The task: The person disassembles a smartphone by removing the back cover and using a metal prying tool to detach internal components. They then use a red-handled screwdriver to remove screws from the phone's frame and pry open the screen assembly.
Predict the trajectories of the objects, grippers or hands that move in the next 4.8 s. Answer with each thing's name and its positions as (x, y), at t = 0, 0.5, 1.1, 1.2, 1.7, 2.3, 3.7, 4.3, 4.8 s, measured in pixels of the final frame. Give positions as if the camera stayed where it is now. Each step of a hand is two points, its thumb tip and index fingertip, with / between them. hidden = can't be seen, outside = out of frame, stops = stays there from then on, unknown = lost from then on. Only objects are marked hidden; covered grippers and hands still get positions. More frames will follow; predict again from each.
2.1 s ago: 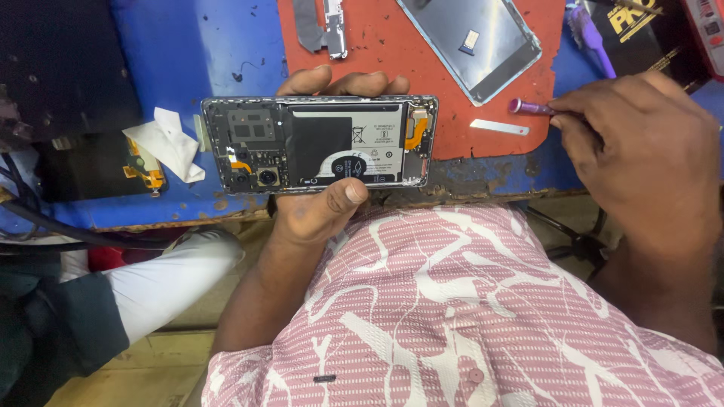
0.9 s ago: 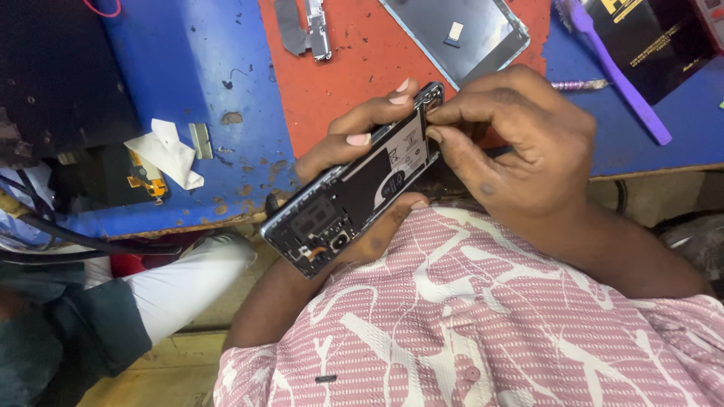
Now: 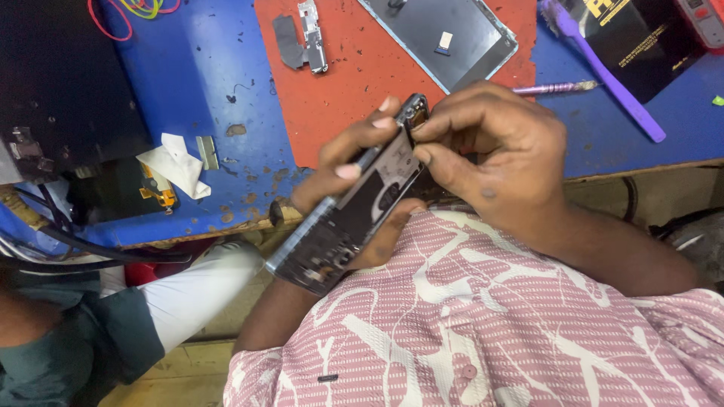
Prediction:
opened smartphone with exposed battery: (351, 201) (329, 171) (329, 170) (330, 168) (331, 167) (331, 166) (328, 166) (327, 150) (316, 135)
left hand: (421, 207)/(356, 169) (401, 217)/(328, 139) (391, 220)/(329, 134) (392, 218)/(329, 130) (394, 218)/(334, 133) (396, 217)/(332, 128) (381, 220)/(326, 121) (328, 212)/(327, 64) (279, 201)/(334, 64)
right hand: (426, 149)/(427, 128) (427, 156)/(402, 132) (439, 133)/(438, 117) (444, 137)/(440, 118) (437, 129)/(424, 112) (448, 130)/(447, 116) (446, 157)/(433, 141) (635, 35)/outside (488, 177)/(520, 166)

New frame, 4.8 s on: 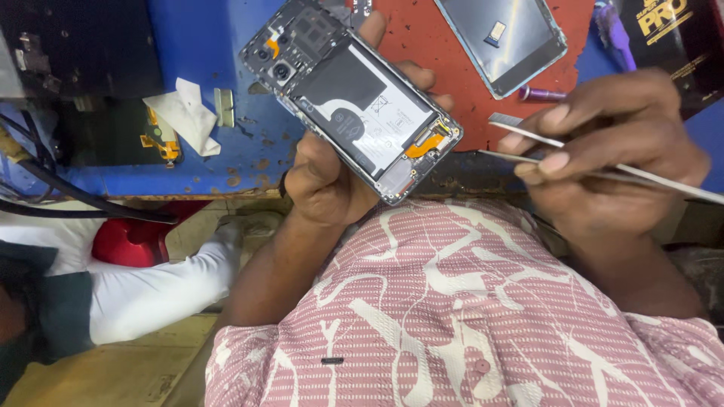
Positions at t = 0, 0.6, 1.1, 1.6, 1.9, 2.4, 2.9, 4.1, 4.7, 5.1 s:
opened smartphone with exposed battery: (350, 99) (357, 96) (354, 100) (338, 92) (344, 86) (342, 89) (351, 86) (362, 68) (372, 69) (370, 70)
metal tweezers: (617, 170) (530, 213) (470, 197) (614, 158) (597, 183) (595, 152) (579, 119) (538, 184) (488, 199) (485, 209)
left hand: (308, 160)/(372, 31) (294, 136)/(386, 39) (295, 154)/(389, 36) (313, 169)/(369, 31) (326, 169)/(378, 44) (318, 160)/(380, 38) (318, 144)/(386, 37) (315, 101)/(392, 52) (318, 99)/(410, 75) (320, 100)/(411, 69)
right hand: (519, 167)/(557, 158) (462, 193)/(480, 185) (445, 199)/(454, 204) (544, 165)/(577, 137) (507, 172)/(545, 162) (524, 158)/(551, 138) (521, 135)/(554, 107) (471, 187)/(507, 171) (450, 205)/(464, 199) (446, 198)/(458, 203)

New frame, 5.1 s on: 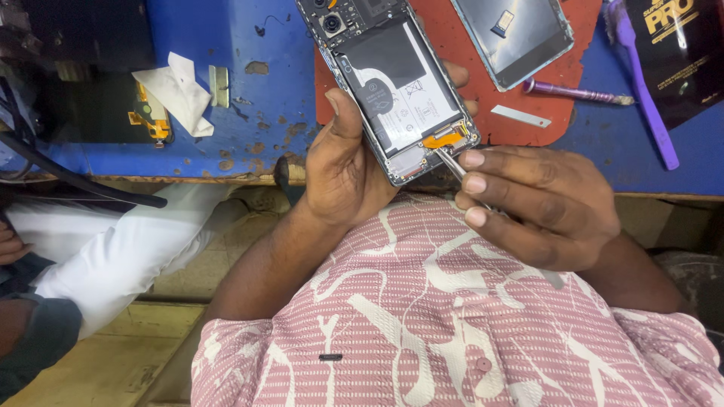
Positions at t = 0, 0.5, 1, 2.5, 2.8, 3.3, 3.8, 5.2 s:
opened smartphone with exposed battery: (386, 66) (388, 64) (379, 67) (391, 68) (397, 69) (393, 72) (366, 72) (375, 72)
metal tweezers: (496, 215) (526, 209) (555, 204) (550, 167) (557, 189) (556, 112) (594, 98) (557, 118)
left hand: (333, 92)/(427, 67) (334, 91)/(424, 68) (326, 92)/(411, 58) (318, 81)/(429, 97) (326, 84)/(435, 105) (410, 137)/(436, 90) (419, 122)/(416, 68) (432, 115)/(432, 103)
right hand: (455, 201)/(469, 207) (470, 203)/(491, 195) (511, 197)/(523, 192) (498, 174)/(532, 164) (514, 195)/(531, 186) (500, 109)/(538, 99) (546, 111)/(589, 81) (498, 133)/(526, 109)

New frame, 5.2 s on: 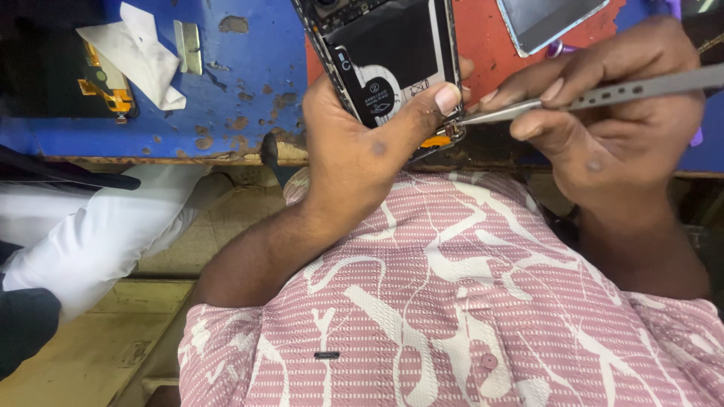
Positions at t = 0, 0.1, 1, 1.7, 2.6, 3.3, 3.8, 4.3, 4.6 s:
opened smartphone with exposed battery: (382, 40) (382, 42) (411, 23) (406, 21) (399, 16) (411, 13) (394, 14) (397, 12) (404, 14)
metal tweezers: (594, 99) (590, 97) (596, 68) (582, 77) (553, 167) (553, 161) (566, 174) (540, 186) (493, 199)
small charging port circuit board: hidden hidden hidden (445, 128) (451, 115) (457, 119) (452, 114) (452, 115) (454, 119)
left hand: (447, 93)/(447, 78) (447, 96)/(444, 80) (439, 164)/(433, 46) (428, 104)/(426, 46) (420, 90)/(424, 36) (428, 98)/(434, 42) (422, 93)/(411, 35) (423, 97)/(418, 38) (424, 94)/(433, 36)
right hand: (523, 116)/(555, 88) (527, 109)/(560, 79) (551, 90)/(565, 65) (551, 95)/(561, 71) (484, 168)/(530, 139) (482, 174)/(527, 144) (489, 183)/(535, 149) (468, 201)/(512, 165) (453, 208)/(475, 189)

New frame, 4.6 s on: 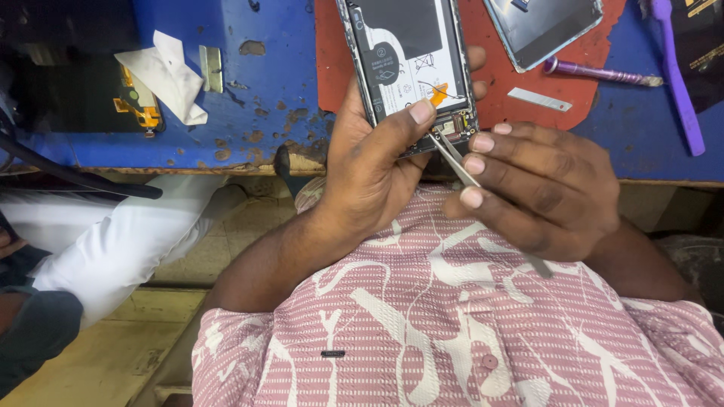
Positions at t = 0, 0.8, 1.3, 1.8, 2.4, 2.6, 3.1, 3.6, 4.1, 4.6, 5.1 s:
opened smartphone with exposed battery: (402, 32) (383, 27) (392, 26) (385, 28) (393, 36) (402, 35) (416, 44) (419, 46) (415, 43) (417, 44) (427, 46)
metal tweezers: (489, 201) (523, 189) (467, 195) (603, 139) (571, 167) (593, 129) (573, 91) (573, 92) (577, 90) (564, 92) (558, 97)
small charging port circuit board: (450, 127) (446, 117) (446, 124) (445, 124) (450, 131) (451, 135) (449, 149) (448, 149) (458, 146) (461, 151) (456, 158)
left hand: (421, 104)/(429, 51) (418, 103)/(399, 51) (417, 104)/(415, 50) (422, 115)/(404, 56) (425, 116)/(409, 68) (428, 121)/(415, 65) (427, 123)/(431, 73) (413, 106)/(432, 73) (449, 143)/(428, 70) (442, 149)/(429, 67) (436, 145)/(440, 64)
right hand: (452, 211)/(470, 191) (452, 198)/(488, 165) (448, 194)/(435, 193) (557, 157)/(568, 124) (501, 153)/(537, 144) (521, 128)/(545, 123) (543, 112)/(561, 80) (541, 111)/(560, 82) (545, 112)/(558, 81) (546, 114)/(558, 83) (557, 116)/(556, 98)

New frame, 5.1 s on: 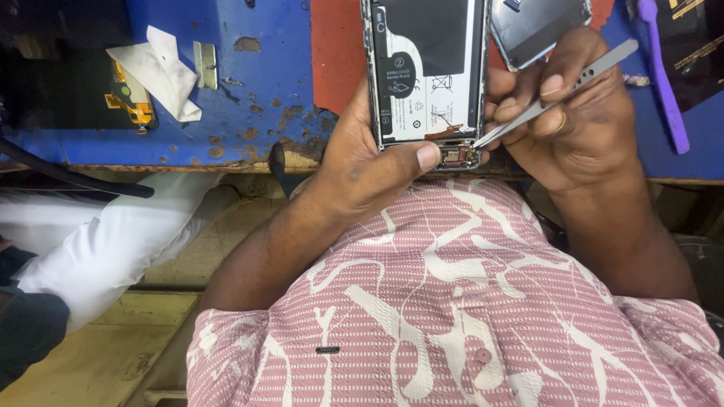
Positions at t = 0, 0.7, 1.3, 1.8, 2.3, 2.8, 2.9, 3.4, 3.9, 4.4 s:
opened smartphone with exposed battery: (427, 43) (387, 20) (398, 22) (365, 21) (379, 7) (395, 28) (409, 19) outside (450, 11) (427, 31)
metal tweezers: (557, 95) (553, 138) (545, 100) (561, 150) (519, 122) (555, 96) (583, 76) (555, 89) (583, 70) (549, 91)
small charging port circuit board: (455, 156) (446, 119) (450, 131) (499, 102) (496, 96) hidden hidden hidden hidden hidden
left hand: (434, 143)/(439, 61) (424, 113)/(403, 29) (421, 120)/(414, 43) (321, 68)/(396, 28) (399, 98)/(398, 14) (433, 122)/outside (431, 106)/outside (416, 101)/(401, 20) (457, 169)/(446, 87) (428, 99)/outside
right hand: (556, 114)/(555, 97) (469, 129)/(474, 96) (467, 139)/(483, 127) (523, 115)/(529, 110) (445, 162)/(486, 78) (461, 148)/(474, 70) (471, 122)/(484, 59) (456, 125)/(480, 44) (479, 104)/(492, 25) (454, 145)/(474, 55)

